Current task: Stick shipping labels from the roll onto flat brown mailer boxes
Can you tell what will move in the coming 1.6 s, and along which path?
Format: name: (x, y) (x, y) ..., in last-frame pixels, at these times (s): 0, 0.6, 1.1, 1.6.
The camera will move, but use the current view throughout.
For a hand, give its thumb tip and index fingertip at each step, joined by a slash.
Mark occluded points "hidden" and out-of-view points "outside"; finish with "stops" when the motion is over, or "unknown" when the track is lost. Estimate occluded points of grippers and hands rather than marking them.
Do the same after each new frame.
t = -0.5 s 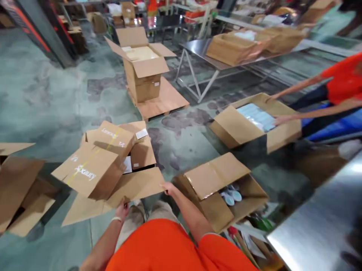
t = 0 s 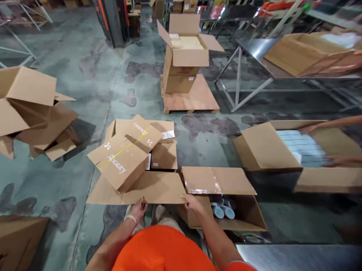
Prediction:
large open cardboard carton holding smaller boxes: (141, 169) (146, 160) (147, 159) (152, 155)
larger Sbeauty box with yellow tape: (119, 161) (124, 180) (122, 182) (121, 184)
smaller Sbeauty box with yellow tape: (143, 133) (143, 133) (144, 144) (148, 152)
left hand: (145, 196)/(144, 200) (125, 187)/(118, 180) (126, 182)/(122, 178) (124, 189)/(125, 193)

